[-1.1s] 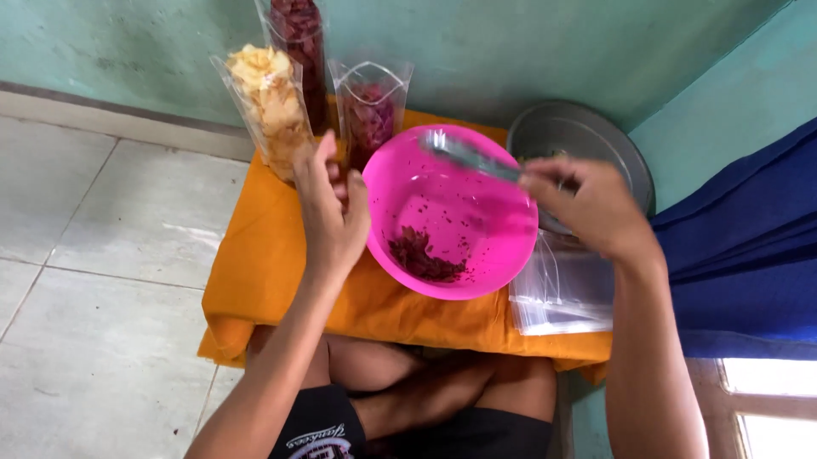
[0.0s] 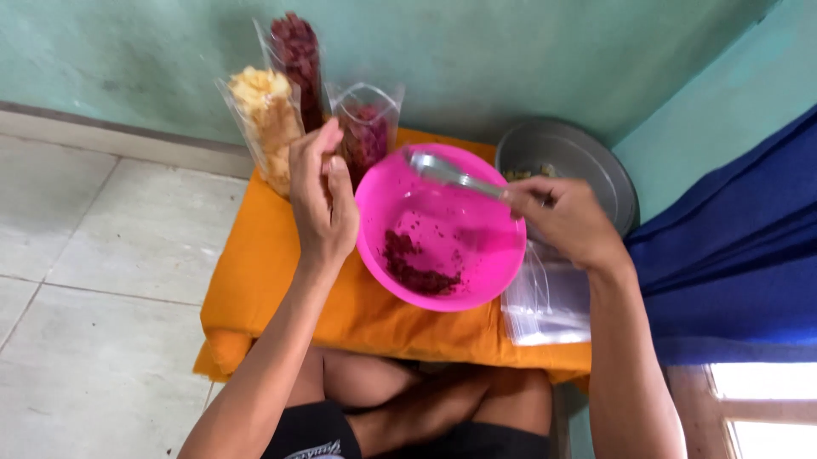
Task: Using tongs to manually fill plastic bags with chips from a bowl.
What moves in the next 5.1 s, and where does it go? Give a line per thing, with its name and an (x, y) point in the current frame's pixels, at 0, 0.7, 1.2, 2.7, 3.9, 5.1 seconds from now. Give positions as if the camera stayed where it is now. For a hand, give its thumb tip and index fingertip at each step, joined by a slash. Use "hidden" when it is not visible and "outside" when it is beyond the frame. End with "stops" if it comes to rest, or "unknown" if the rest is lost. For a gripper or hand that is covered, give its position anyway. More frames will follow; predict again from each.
metal tongs: (475, 184) (465, 116) (501, 277) (443, 104) (442, 239) (428, 171)
pink plastic bowl: (439, 227) (439, 227) (449, 234) (414, 161) stops
clear bag partly filled with red chips: (365, 130) (365, 130) (365, 130) (365, 130) (368, 94) (383, 240)
left hand: (337, 158)/(339, 117) (324, 124)/(333, 83) (373, 242)/(380, 219) (337, 81)/(341, 41) (384, 108)/(352, 63) (398, 277)/(357, 218)
right hand: (511, 200)/(503, 196) (487, 144)/(497, 124) (533, 279)/(540, 288) (466, 129)/(474, 103) (449, 260)/(465, 228) (379, 290)/(417, 222)

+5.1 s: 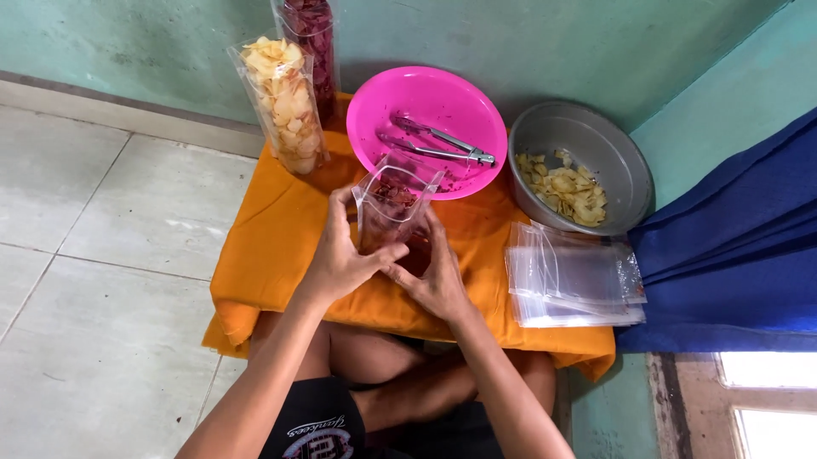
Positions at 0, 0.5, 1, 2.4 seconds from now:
left hand: (406, 252)/(366, 191) (429, 248)/(390, 192) (431, 224)/(389, 152) (409, 251)/(389, 213)
right hand: (385, 266)/(426, 198) (375, 276)/(412, 210) (399, 265)/(421, 201) (386, 257)/(414, 223)

